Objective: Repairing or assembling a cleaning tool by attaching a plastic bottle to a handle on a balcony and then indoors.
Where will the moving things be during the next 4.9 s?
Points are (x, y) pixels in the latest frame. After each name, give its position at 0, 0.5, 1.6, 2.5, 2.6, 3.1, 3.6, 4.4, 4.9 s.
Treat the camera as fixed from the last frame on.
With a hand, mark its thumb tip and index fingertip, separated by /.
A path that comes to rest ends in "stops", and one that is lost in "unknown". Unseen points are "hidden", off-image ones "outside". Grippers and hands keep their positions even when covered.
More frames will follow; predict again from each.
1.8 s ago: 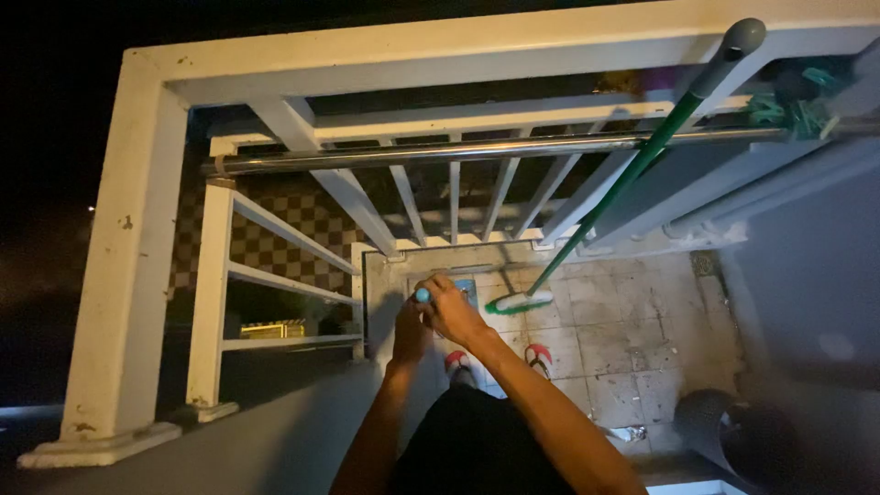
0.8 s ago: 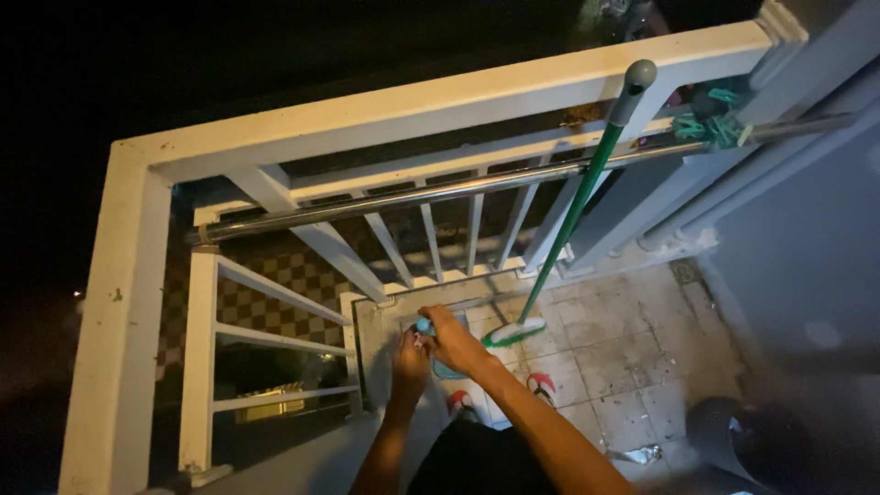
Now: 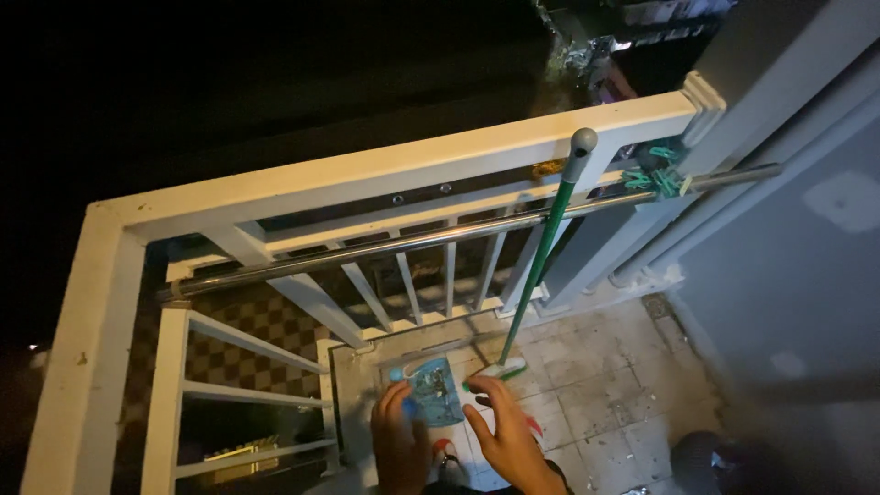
green broom with grey cap: (542, 256) (542, 256) (542, 256) (542, 256) (542, 256) (552, 251) (549, 272) (609, 349) (649, 388)
left hand: (418, 408)/(408, 390) (492, 405)/(486, 395) (599, 349)/(584, 337) (586, 261)/(568, 244) (583, 257)/(576, 239) (576, 225)/(561, 201) (577, 248)/(561, 232) (706, 322)/(688, 331) (800, 383)/(795, 383)
right hand: (466, 408)/(469, 381) (555, 403)/(554, 376) (642, 330)/(636, 304) (595, 258)/(600, 229) (586, 251)/(594, 219) (563, 240)/(575, 210) (573, 259)/(573, 238) (676, 336)/(673, 320) (744, 391)/(740, 364)

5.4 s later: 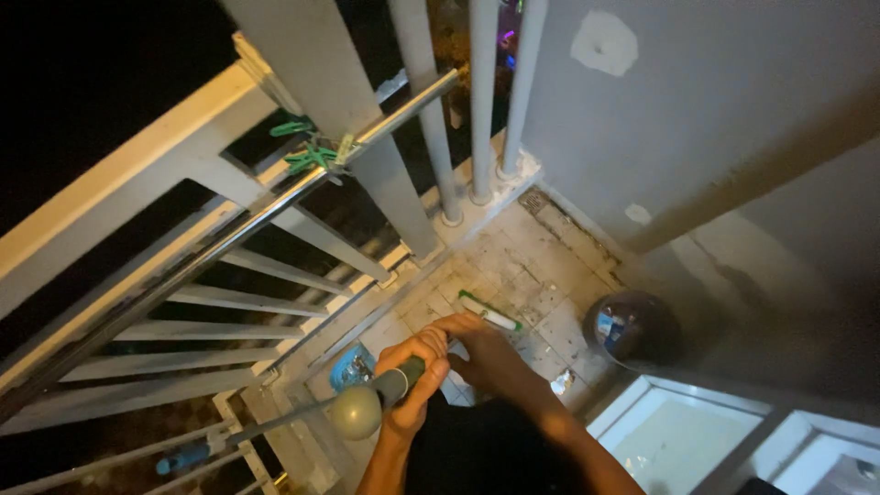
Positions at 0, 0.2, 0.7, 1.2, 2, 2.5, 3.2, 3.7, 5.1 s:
green broom with grey cap: (419, 363) (438, 366) (453, 342) (474, 335) (570, 328) (617, 325) (609, 319) (600, 315) (512, 307)
left hand: (443, 365)/(433, 374) (475, 369)/(460, 376) (500, 354)/(482, 355) (506, 350)/(500, 344) (620, 336)/(623, 323) (685, 331)/(689, 322) (657, 323)/(672, 313) (644, 318)/(647, 312) (545, 315)/(539, 301)
right hand: (444, 361)/(433, 331) (466, 357)/(461, 324) (487, 364)/(481, 336) (495, 356)/(490, 324) (579, 343)/(577, 321) (622, 345)/(621, 320) (607, 341)/(603, 322) (592, 332)/(597, 314) (513, 319)/(509, 303)

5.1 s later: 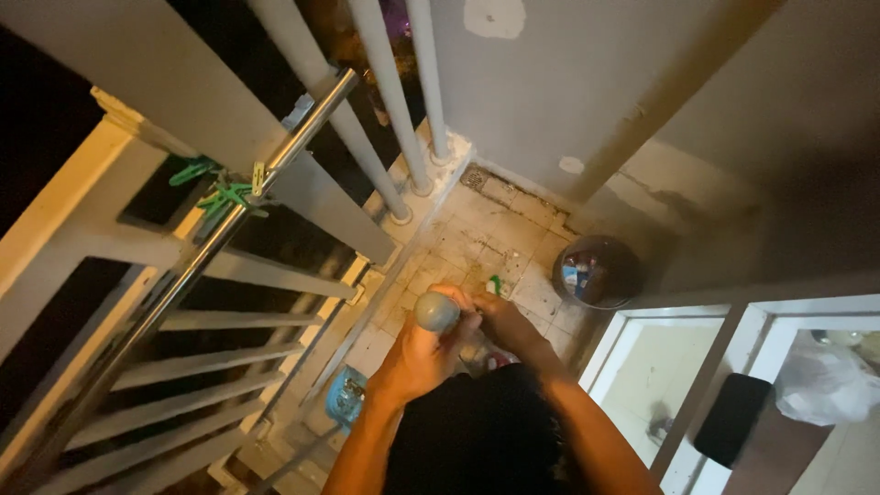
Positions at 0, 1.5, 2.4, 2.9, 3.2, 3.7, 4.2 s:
green broom with grey cap: (462, 311) (498, 402) (482, 369) (446, 364) (430, 367) (412, 360) (418, 359)
left hand: (476, 321)/(467, 310) (523, 440)/(516, 438) (497, 397)/(489, 394) (451, 396)/(444, 393) (437, 396)/(429, 390) (421, 384)/(411, 380) (435, 393)/(425, 384)
right hand: (471, 319)/(463, 305) (512, 393)/(504, 377) (502, 373)/(494, 359) (461, 372)/(458, 355) (439, 361)/(438, 356) (415, 363)/(413, 352) (421, 362)/(417, 349)

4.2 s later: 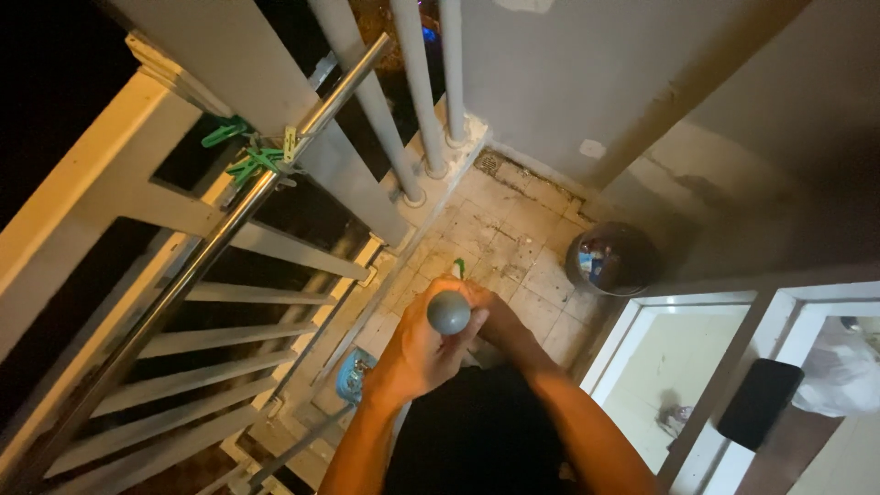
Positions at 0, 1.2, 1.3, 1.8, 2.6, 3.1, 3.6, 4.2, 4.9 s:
green broom with grey cap: (454, 302) (580, 306) (585, 310) (604, 306) (562, 236) (530, 223) (527, 225) (585, 228) (614, 220)
left hand: (485, 316)/(475, 306) (638, 314)/(633, 303) (644, 316)/(639, 304) (660, 305)/(643, 310) (607, 217)/(590, 230) (575, 196)/(561, 209) (570, 199)/(555, 192) (660, 193)/(642, 190) (687, 184)/(669, 191)
right hand: (450, 316)/(445, 304) (584, 316)/(569, 304) (586, 321)/(576, 311) (607, 318)/(604, 309) (555, 257)/(551, 258) (521, 249)/(517, 247) (513, 247)/(506, 241) (559, 256)/(552, 250) (601, 233)/(597, 233)

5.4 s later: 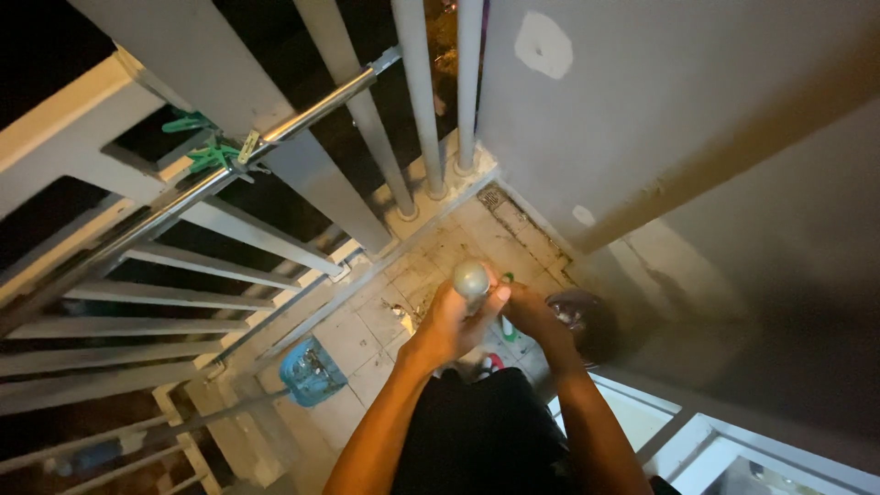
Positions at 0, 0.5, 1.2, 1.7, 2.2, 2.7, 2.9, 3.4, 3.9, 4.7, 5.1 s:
green broom with grey cap: (487, 292) (432, 289) (406, 280) (444, 253) (486, 222) (481, 237) (483, 241) (439, 242) (384, 252) (336, 255) (362, 218)
left hand: (507, 296)/(499, 296) (436, 291)/(427, 291) (406, 270)/(402, 279) (448, 247)/(441, 236) (507, 209)/(489, 193) (501, 219)/(498, 225) (501, 225)/(495, 224) (445, 221)/(441, 221) (384, 235)/(373, 228) (355, 245)/(344, 233) (382, 212)/(366, 192)
right hand: (493, 300)/(494, 297) (448, 305)/(449, 298) (420, 287)/(421, 288) (449, 258)/(447, 255) (479, 236)/(473, 227) (484, 245)/(474, 230) (487, 252)/(483, 243) (439, 250)/(436, 249) (387, 257)/(378, 252) unknown

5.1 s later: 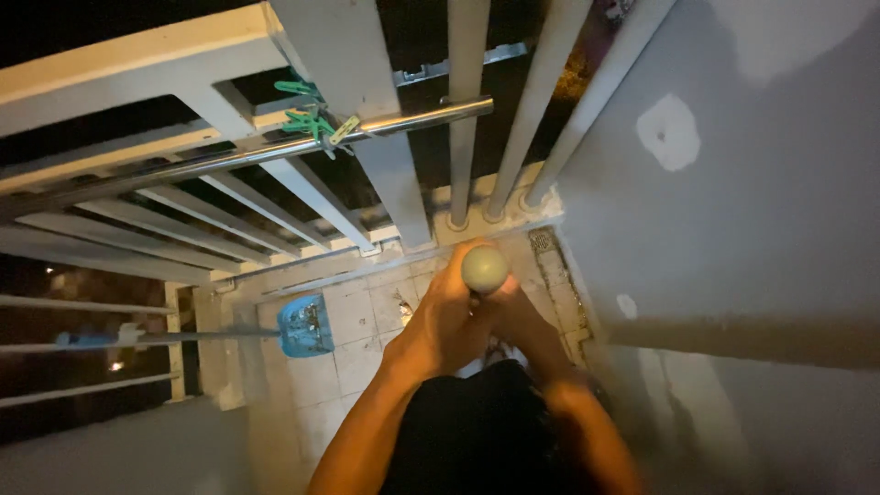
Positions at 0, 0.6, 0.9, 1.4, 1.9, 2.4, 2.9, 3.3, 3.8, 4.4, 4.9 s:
green broom with grey cap: (485, 285) (564, 235) (591, 218) (601, 213) (553, 232) (517, 244) (492, 250) (470, 256) (475, 270) (433, 286) (375, 301)
left hand: (511, 292)/(501, 260) (591, 238)/(591, 229) (618, 215)/(610, 208) (621, 209)/(613, 200) (588, 208)/(575, 201) (547, 222)/(532, 219) (518, 230)/(502, 225) (490, 239)/(477, 237) (492, 269)/(470, 237) (443, 274)/(439, 271) (372, 294)/(370, 285)

